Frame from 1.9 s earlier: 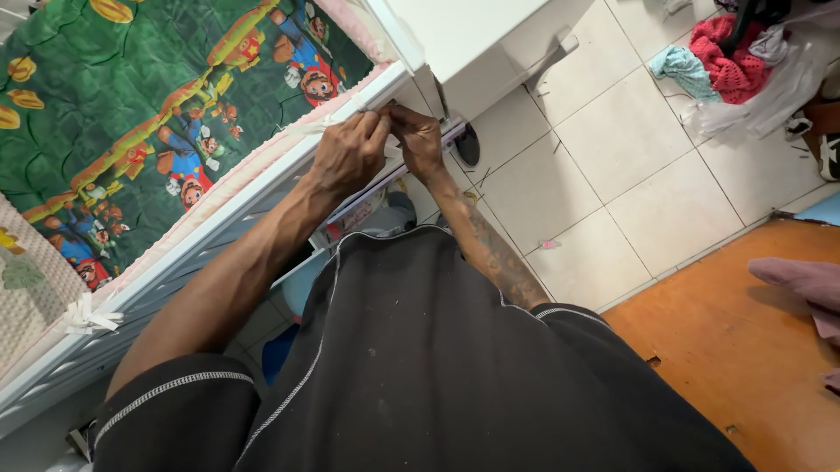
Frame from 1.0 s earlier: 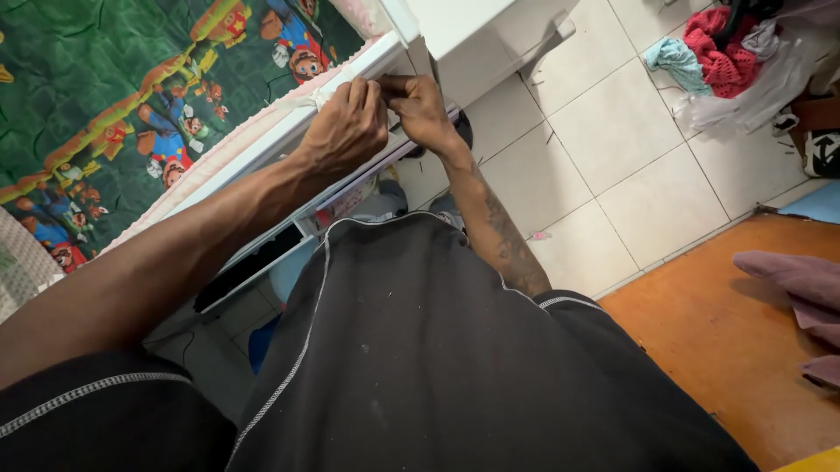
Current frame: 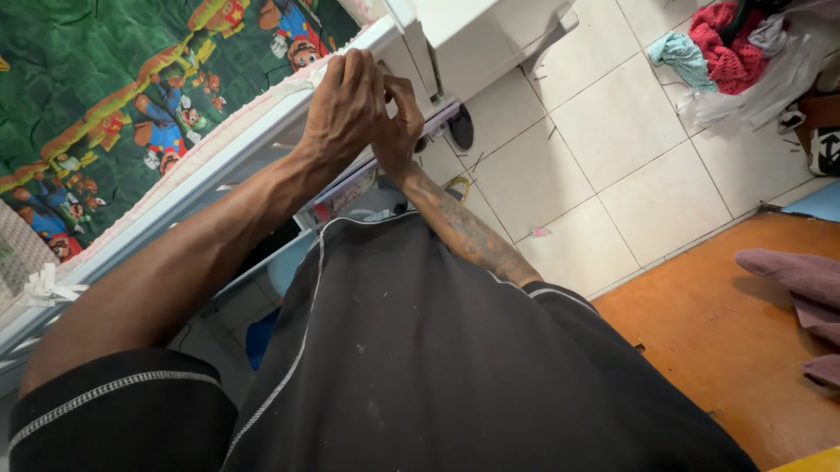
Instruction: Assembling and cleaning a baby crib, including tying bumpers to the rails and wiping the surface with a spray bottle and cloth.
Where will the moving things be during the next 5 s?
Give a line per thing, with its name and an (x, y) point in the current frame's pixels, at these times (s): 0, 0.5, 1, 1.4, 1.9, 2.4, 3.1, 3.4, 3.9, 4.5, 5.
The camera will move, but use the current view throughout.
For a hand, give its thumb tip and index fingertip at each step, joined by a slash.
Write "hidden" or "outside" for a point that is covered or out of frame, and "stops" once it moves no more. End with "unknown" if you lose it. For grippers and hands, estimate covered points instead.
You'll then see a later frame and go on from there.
left hand: (370, 92)/(358, 66) (359, 93)/(365, 75) (366, 128)/(370, 102) (354, 124)/(360, 80) (363, 97)/(356, 81) (353, 107)/(347, 105) (362, 86)/(365, 87) (361, 84)/(370, 90) (363, 85)/(370, 87) (363, 84)/(368, 82) (369, 89)/(370, 89)
right hand: (367, 95)/(377, 76) (371, 84)/(370, 74) (376, 89)/(371, 77) (377, 81)/(375, 72) (383, 90)/(370, 79) (372, 86)/(365, 73) (378, 85)/(361, 74) (383, 86)/(371, 74) (390, 78)/(387, 64) (385, 78)/(389, 67) (385, 83)/(385, 72)

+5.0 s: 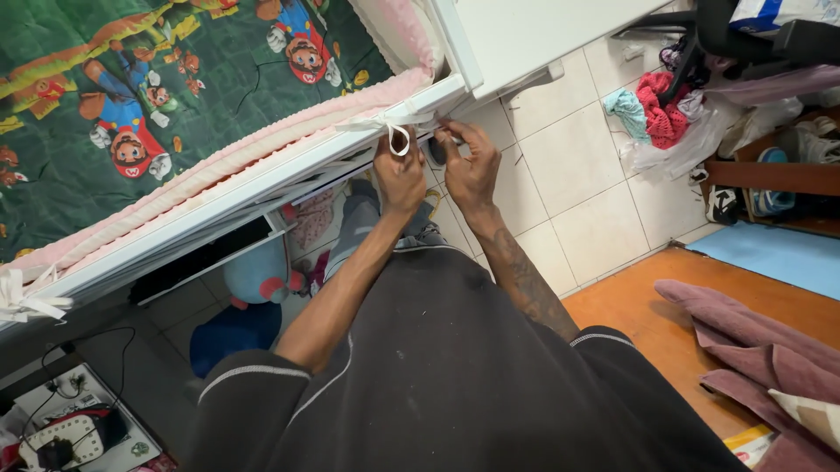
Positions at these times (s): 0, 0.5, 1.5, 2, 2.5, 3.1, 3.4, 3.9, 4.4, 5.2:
pink and white padded crib bumper: (256, 144) (256, 144) (256, 144) (256, 144) outside outside outside outside (357, 5) outside
left hand: (413, 132)/(412, 130) (411, 136)/(410, 133) (436, 169)/(441, 180) outside outside outside outside outside (382, 30)/(386, 1) outside
right hand: (437, 134)/(439, 124) (439, 154)/(437, 146) (498, 125)/(501, 123) (450, 26)/outside (424, 24)/outside (376, 24)/outside (404, 20)/outside (421, 7)/outside (450, 32)/(464, 14) (490, 35)/(494, 18)

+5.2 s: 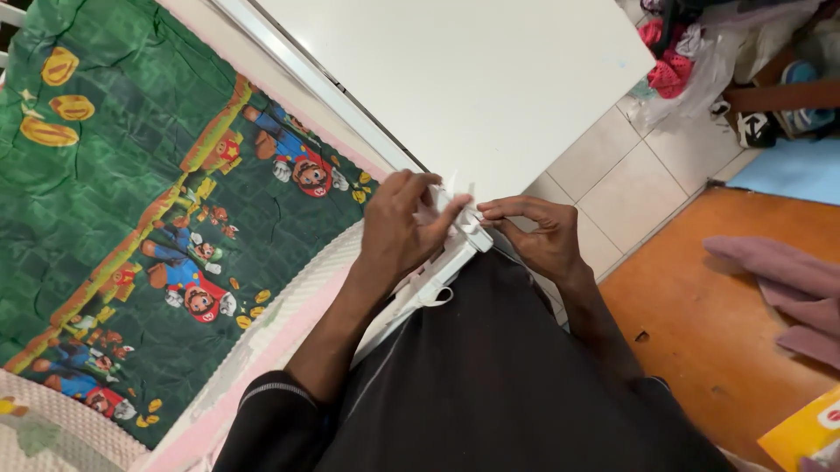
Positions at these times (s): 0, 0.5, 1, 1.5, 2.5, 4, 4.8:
pink and white padded crib bumper: (328, 125) (328, 125) (328, 125) (328, 125) (337, 126) (364, 78) (352, 75)
green Mario print sheet: (151, 203) (151, 203) (151, 203) (151, 203) (151, 203) (184, 213) (194, 222)
white bumper tie ribbon: (462, 210) (482, 208) (502, 244) (491, 202) (479, 226) hidden hidden
left hand: (447, 192)/(434, 182) (463, 270)/(454, 273) (535, 311)/(546, 291) (388, 198)/(350, 181) (243, 44)/(255, 30) (317, 82)/(308, 83) (268, 139)/(270, 142)
right hand: (487, 222)/(487, 214) (576, 193)/(578, 188) (471, 239)/(455, 206) (462, 215)/(466, 210) (462, 244)/(445, 242) (239, 70)/(214, 25) (276, 59)/(239, 20)

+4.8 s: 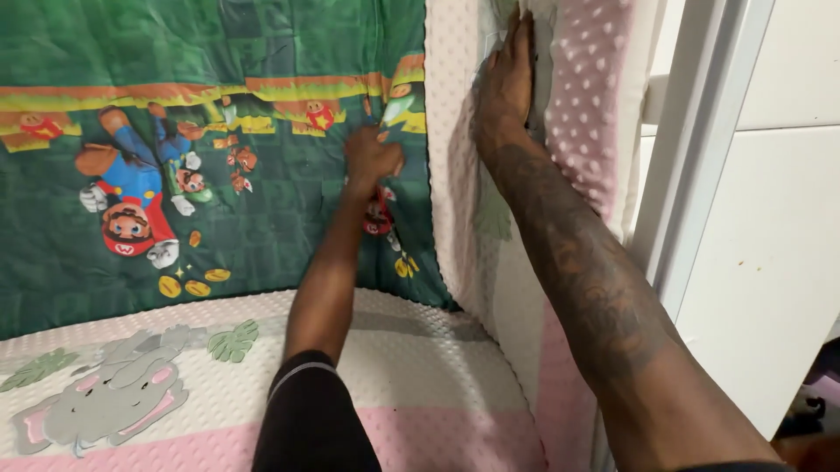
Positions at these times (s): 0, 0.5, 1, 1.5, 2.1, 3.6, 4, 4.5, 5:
pink and white padded crib bumper: (538, 197) (530, 192) hidden hidden (605, 148) (549, 190) (541, 217) (542, 228) (546, 227)
green Mario print sheet: (197, 118) (175, 108) (175, 130) (175, 125) (222, 118) (197, 112) (211, 109) stops
left hand: (393, 159)/(389, 159) (368, 170)/(368, 167) (353, 180)/(352, 186) (435, 129)/(429, 117) (454, 11)/(440, 3) (474, 197)/(422, 182) (461, 232)/(432, 231) (439, 250)/(422, 241) (465, 250)/(451, 247)
right hand: (488, 114)/(493, 46) (471, 89)/(482, 29) unknown

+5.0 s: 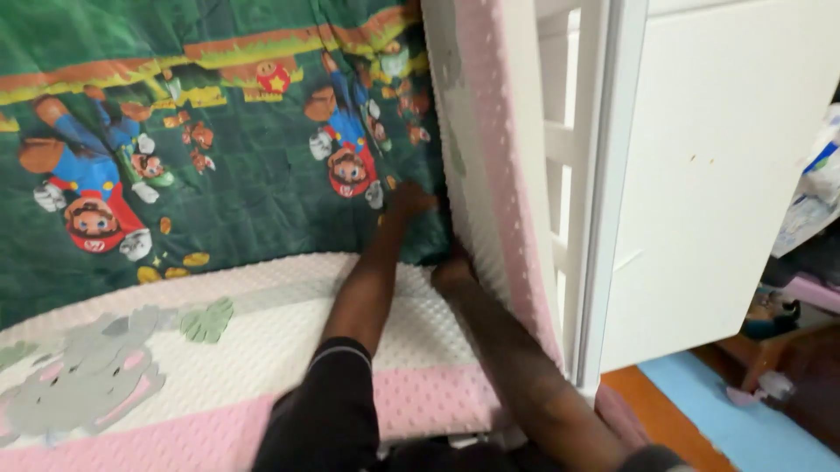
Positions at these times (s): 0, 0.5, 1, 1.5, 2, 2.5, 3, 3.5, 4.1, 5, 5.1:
pink and white padded crib bumper: (492, 170) (463, 167) (457, 125) (475, 159) (508, 222) (536, 308) (530, 295) (523, 308) (502, 299) (560, 404) (564, 384)
green Mario print sheet: (138, 98) (62, 99) stops
white bumper tie ribbon: hidden (587, 279) (587, 279) (587, 279) (587, 279) (587, 279) (538, 332) (564, 381) (545, 438) (557, 433) (556, 431)
left hand: (427, 210)/(414, 210) (390, 60)/(365, 41) outside unknown
right hand: (443, 235)/(429, 226) (384, 328)/(381, 316) (500, 335)/(557, 296) (556, 334)/(606, 304) (616, 344)/(618, 322) (564, 384)/(545, 363) (563, 376)/(568, 357) (623, 417)/(612, 426) outside outside outside

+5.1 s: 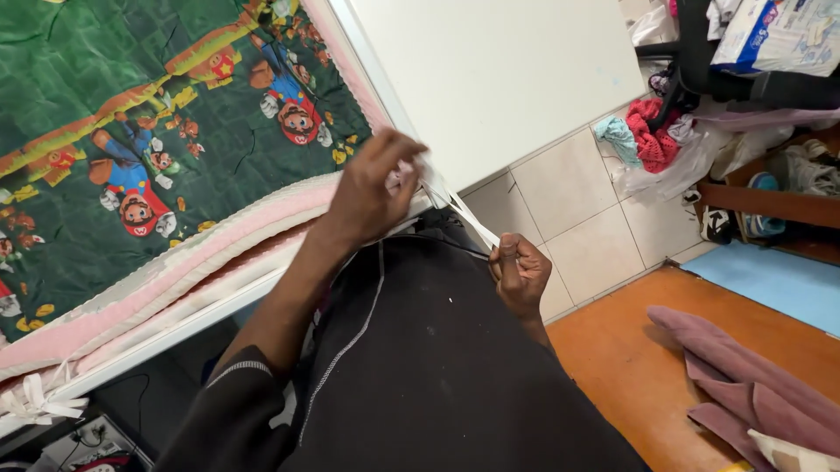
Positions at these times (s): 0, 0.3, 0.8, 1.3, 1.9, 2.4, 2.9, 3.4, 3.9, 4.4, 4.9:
pink and white padded crib bumper: (357, 85) (394, 164) stops
white bumper tie ribbon: (469, 219) (458, 218) (455, 220) (449, 224) (449, 223) (440, 202) (447, 206) (455, 200) (452, 197) (452, 205) (446, 200)
left hand: (417, 169)/(424, 151) (425, 163)/(451, 147) (464, 257)/(458, 250) (434, 226)/(441, 220) (448, 204)/(456, 213) (447, 231)/(449, 233) (455, 251)/(452, 246) (473, 220)/(465, 217) (458, 243)/(470, 216) (448, 241)/(450, 225) (409, 268)/(404, 238)
right hand: (507, 238)/(494, 258) (487, 250)/(482, 255) (458, 245)/(459, 244) (455, 252)/(453, 261) (468, 271)/(464, 269) (456, 215)/(449, 223) (459, 247)/(460, 243) (463, 237)/(455, 225) (468, 231)/(473, 242) (469, 229)/(476, 239) (482, 205)/(483, 217)

